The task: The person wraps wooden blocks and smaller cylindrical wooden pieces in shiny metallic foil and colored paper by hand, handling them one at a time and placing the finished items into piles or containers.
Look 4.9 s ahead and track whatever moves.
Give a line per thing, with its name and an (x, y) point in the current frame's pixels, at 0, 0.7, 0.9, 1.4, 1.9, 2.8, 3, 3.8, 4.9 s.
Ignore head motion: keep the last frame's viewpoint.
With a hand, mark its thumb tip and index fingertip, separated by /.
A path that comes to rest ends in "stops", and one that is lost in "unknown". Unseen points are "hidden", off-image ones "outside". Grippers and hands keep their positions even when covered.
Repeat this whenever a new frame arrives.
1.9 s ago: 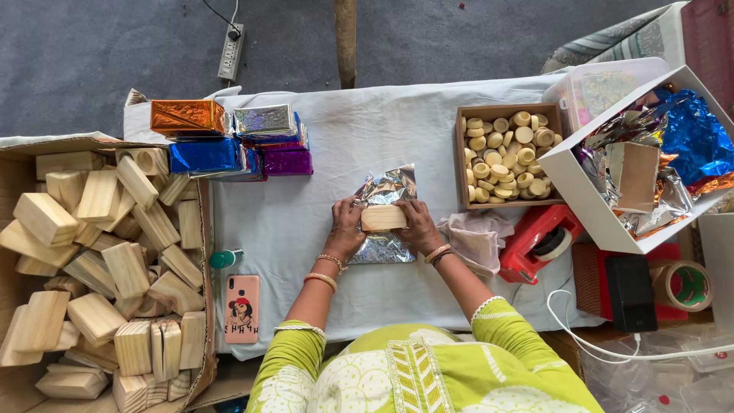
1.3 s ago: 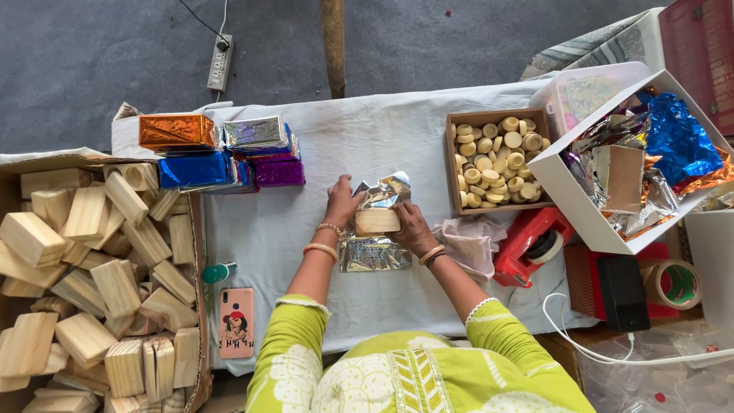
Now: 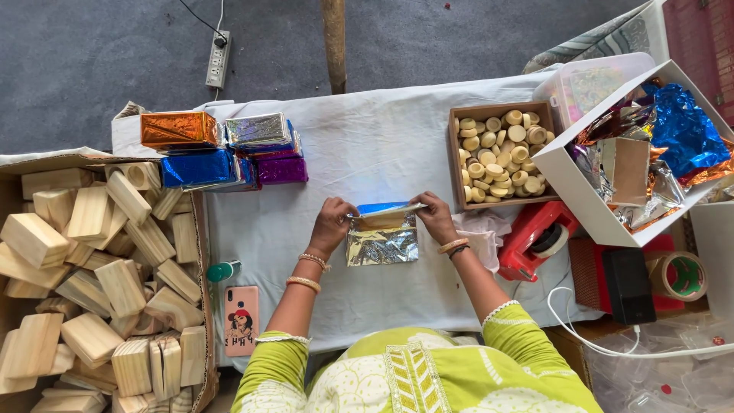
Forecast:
left hand: (349, 217)/(356, 213) (349, 226)/(356, 223) (355, 234)/(361, 228) (341, 209)/(341, 207) (370, 233)/(379, 221) (375, 234)/(374, 235) (372, 234)/(375, 229) (373, 235)/(376, 231) (373, 235)/(371, 236)
right hand: (413, 209)/(409, 205) (404, 231)/(406, 217) (393, 236)/(385, 216) (393, 234)/(386, 221) (396, 233)/(392, 224) (395, 234)/(397, 229) (400, 234)/(398, 228) (406, 247)/(399, 234) (395, 267)/(395, 250)

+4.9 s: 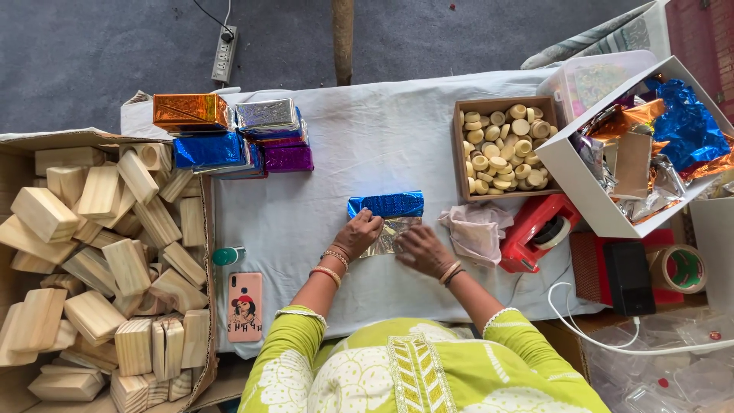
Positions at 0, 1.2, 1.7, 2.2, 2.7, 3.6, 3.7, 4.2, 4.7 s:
left hand: (375, 224)/(374, 224) (368, 221)/(375, 211) (344, 199)/(337, 194) (354, 215)/(346, 209) (356, 212)/(354, 212) (352, 194)/(354, 190) (342, 190)/(338, 191) (356, 204)/(354, 199) (353, 193)/(353, 193)
right hand: (397, 255)/(397, 239) (405, 205)/(404, 198) (406, 199)/(405, 193) stops

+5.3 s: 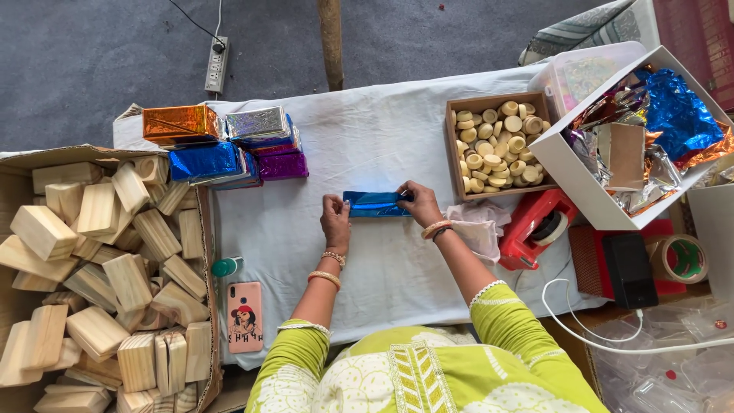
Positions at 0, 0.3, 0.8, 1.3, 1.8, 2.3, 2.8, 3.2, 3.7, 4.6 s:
left hand: (348, 202)/(341, 203) (345, 206)/(354, 204) (351, 202)/(354, 194) (353, 201)/(354, 195) (354, 198)/(347, 200) (355, 198)/(351, 198) (353, 204)/(359, 194) (383, 208)/(380, 198) (383, 208)/(378, 198) (379, 202)/(376, 199)
right hand: (397, 203)/(398, 193) (396, 203)/(397, 194) (403, 197)/(406, 189) (412, 201)/(403, 196) (405, 201)/(409, 200) (405, 201)/(412, 200) (405, 202)/(410, 198) (404, 201)/(410, 198) (405, 204)/(411, 198) (392, 209)/(392, 202)

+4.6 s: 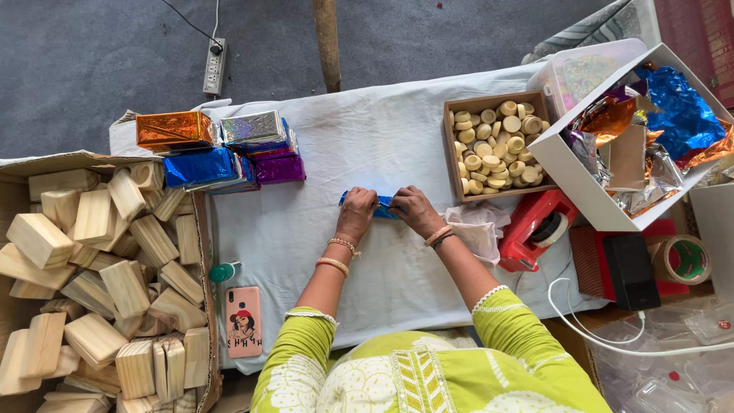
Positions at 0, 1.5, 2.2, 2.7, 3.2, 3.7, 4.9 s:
left hand: (377, 205)/(375, 202) (376, 205)/(369, 199) (373, 205)/(364, 198) (347, 193)/(348, 190) (381, 227)/(384, 206) stops
right hand: (391, 212)/(391, 205) (385, 205)/(385, 201) (389, 203)/(392, 194) (393, 202)/(394, 193) (396, 203)/(396, 194) (438, 214)/(437, 203) (530, 259)/(533, 260)

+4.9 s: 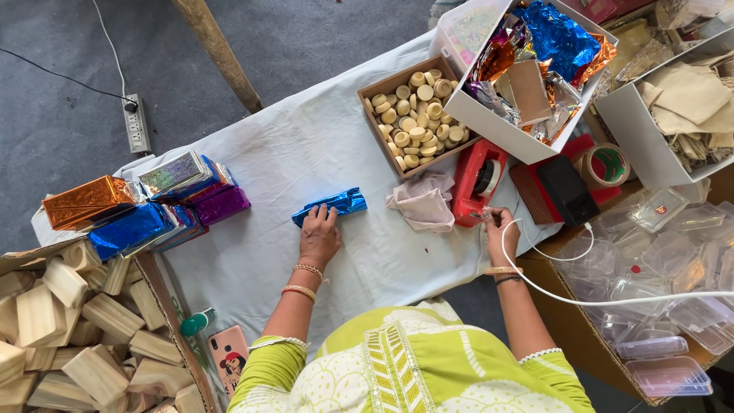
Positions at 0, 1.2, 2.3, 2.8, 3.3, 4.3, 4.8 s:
left hand: (333, 228)/(333, 207) (337, 231)/(335, 210) (336, 233)/(334, 213) (335, 234)/(333, 213) (333, 227)/(332, 207) (336, 207)/(321, 186) (329, 200)/(325, 192)
right hand: (483, 212)/(486, 212) (475, 224)/(479, 226) (333, 207)/(331, 202) (333, 206)/(334, 187) (361, 178)/(364, 172) (337, 209)/(326, 188) (336, 200)/(333, 182)

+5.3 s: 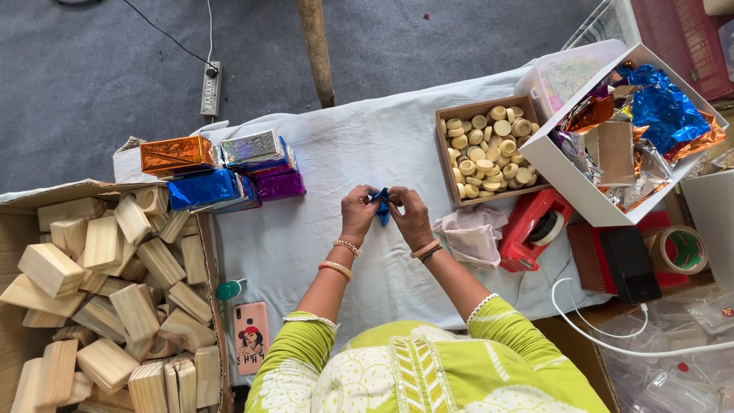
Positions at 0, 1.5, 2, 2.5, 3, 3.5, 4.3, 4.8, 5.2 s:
left hand: (381, 197)/(379, 193) (375, 211)/(380, 198) (375, 214)/(381, 199) (375, 214)/(381, 200) (376, 211)/(381, 200) stops
right hand: (389, 203)/(390, 189) (392, 196)/(387, 180) (386, 188)/(380, 185) (385, 194)/(380, 190) (389, 208)/(382, 196) (396, 210)/(384, 198) (399, 211)/(397, 190) (541, 264)/(554, 257) (537, 255)/(542, 256)

